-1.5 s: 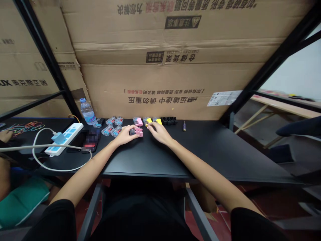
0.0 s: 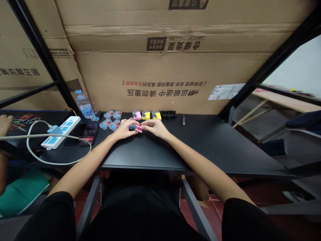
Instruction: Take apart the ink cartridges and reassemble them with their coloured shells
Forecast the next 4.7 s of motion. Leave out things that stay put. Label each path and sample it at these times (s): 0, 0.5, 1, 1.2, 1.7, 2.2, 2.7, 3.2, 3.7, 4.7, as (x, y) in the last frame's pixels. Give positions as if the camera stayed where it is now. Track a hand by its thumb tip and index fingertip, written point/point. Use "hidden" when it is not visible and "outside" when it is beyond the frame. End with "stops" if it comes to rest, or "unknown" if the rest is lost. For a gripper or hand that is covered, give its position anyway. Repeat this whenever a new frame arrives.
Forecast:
pink cartridge shell: (139, 129) (138, 129) (140, 130) (141, 129) (141, 127) (141, 129) (143, 128) (143, 126) (145, 124) (150, 120)
left hand: (140, 132)/(140, 127) (140, 131)/(138, 127) (141, 132)/(140, 127) (140, 131)/(140, 125) (138, 124)/(140, 125) (141, 132)/(140, 129) (135, 123)/(137, 124) (133, 126)/(135, 125) (137, 139)/(140, 133) (137, 126)/(140, 123)
right hand: (142, 127)/(140, 125) (141, 129)/(139, 128) (140, 127)/(139, 126) (140, 127)/(139, 126) (141, 126)/(141, 125) (140, 129)/(140, 127) (144, 123)/(142, 122) (141, 128)/(139, 125) (144, 125)/(141, 122) (150, 115)/(148, 117)

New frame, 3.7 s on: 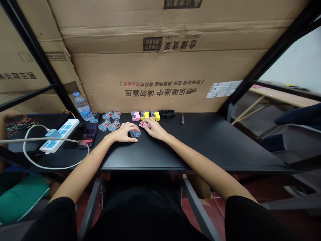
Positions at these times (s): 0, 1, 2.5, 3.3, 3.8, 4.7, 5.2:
clear ink cartridge: (135, 133) (137, 125) (135, 125) stops
left hand: (137, 139)/(140, 133) (136, 127)/(139, 123) (138, 125)/(136, 125) (139, 128)/(139, 117) (139, 127)/(140, 118) (137, 124)/(137, 122) (138, 127)/(138, 122)
right hand: (143, 125)/(140, 123) (148, 115)/(147, 117) (140, 123)/(137, 125) (139, 124)/(139, 128) (141, 122)/(141, 128) (140, 123)/(139, 128) (139, 124)/(139, 130)

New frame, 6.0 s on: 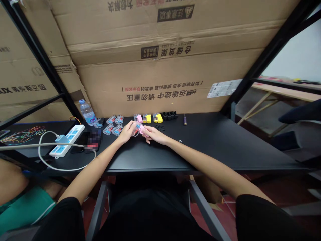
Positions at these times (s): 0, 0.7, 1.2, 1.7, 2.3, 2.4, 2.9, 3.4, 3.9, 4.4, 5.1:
pink cartridge shell: (142, 130) (143, 130) (142, 130) (143, 131) (144, 122) (144, 121) (143, 126) (143, 121) (142, 129) (139, 132) (134, 127)
clear ink cartridge: (137, 127) (138, 130) (137, 131) (137, 131) (138, 122) (138, 121) (138, 123) (137, 120) (140, 123) (135, 129) (130, 125)
left hand: (137, 122)/(138, 126) (140, 126)/(138, 127) (140, 129)/(140, 128) (141, 128)/(140, 129) (138, 126)/(138, 123) (139, 128)/(138, 124) (138, 128)/(135, 119) (137, 126)/(131, 115) (139, 128)/(134, 116) (138, 132)/(138, 124) (134, 130)/(136, 129)
right hand: (141, 129)/(142, 134) (141, 128)/(142, 132) (140, 129)/(140, 134) (141, 129)/(142, 134) (146, 123)/(146, 125) (145, 124)/(144, 125) (143, 125)/(143, 129) (144, 124)/(143, 127) (141, 130)/(140, 131) (143, 132)/(142, 135) (143, 133)/(141, 134)

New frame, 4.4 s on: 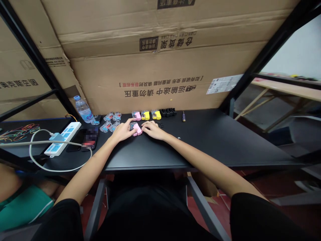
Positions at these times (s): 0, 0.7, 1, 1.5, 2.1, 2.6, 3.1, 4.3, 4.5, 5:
pink cartridge shell: (137, 129) (132, 124) (131, 120) (133, 117) stops
clear ink cartridge: (133, 127) (128, 122) (126, 118) (130, 116) stops
clear ink cartridge: (114, 127) (114, 127) (114, 127) (114, 127) (117, 126) (118, 126) (121, 128) (133, 131) stops
left hand: (136, 129)/(136, 121) (132, 127)/(134, 126) (130, 127)/(131, 122) (133, 128)/(134, 122) (124, 119)/(126, 116) (116, 122)/(117, 123) (120, 118)/(121, 119) (131, 128)/(132, 128) (134, 129)/(133, 130) (134, 130)/(133, 131)
right hand: (142, 129)/(141, 132) (141, 130)/(139, 131) (141, 130)/(139, 131) (141, 131)/(139, 131) (141, 131)/(139, 131) (142, 132)/(139, 130) (142, 129)/(140, 129) (164, 115)/(162, 113) (164, 117)/(162, 115) (166, 118)/(165, 116)

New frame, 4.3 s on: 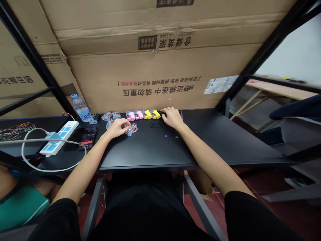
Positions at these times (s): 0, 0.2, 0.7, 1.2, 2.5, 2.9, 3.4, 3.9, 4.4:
black cartridge shell: (163, 112) (163, 113) (164, 115) (166, 114) (154, 118) (138, 128) (136, 129) stops
left hand: (129, 126)/(130, 127) (132, 128)/(131, 129) (133, 128)/(131, 130) (133, 128)/(131, 129) (129, 123)/(131, 124) (140, 130)/(141, 123) (138, 129)/(138, 124) (136, 126)/(138, 119) (136, 126)/(138, 121)
right hand: (163, 114)/(160, 112) (162, 116)/(161, 115) (164, 117)/(163, 115) (165, 117)/(164, 114) (154, 116)/(153, 113) (141, 127)/(140, 125) (152, 127)/(153, 127) (152, 128)/(151, 130) (153, 128)/(150, 129)

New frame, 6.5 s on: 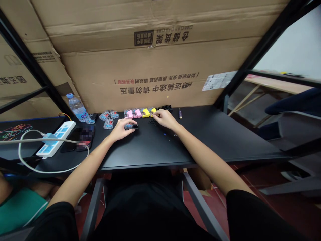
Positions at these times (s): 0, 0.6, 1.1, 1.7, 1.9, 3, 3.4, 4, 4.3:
black cartridge shell: (135, 127) (135, 128) (136, 129) (136, 129) (136, 129) (136, 127) (137, 127) (138, 126) (143, 128)
right hand: (153, 116)/(152, 118) (150, 123)/(148, 124) (148, 125)/(147, 127) (144, 124)/(143, 124) (145, 124)/(143, 125) (140, 125)/(136, 124) (139, 126)/(137, 125) (141, 125)/(136, 123) (142, 123)/(139, 124)

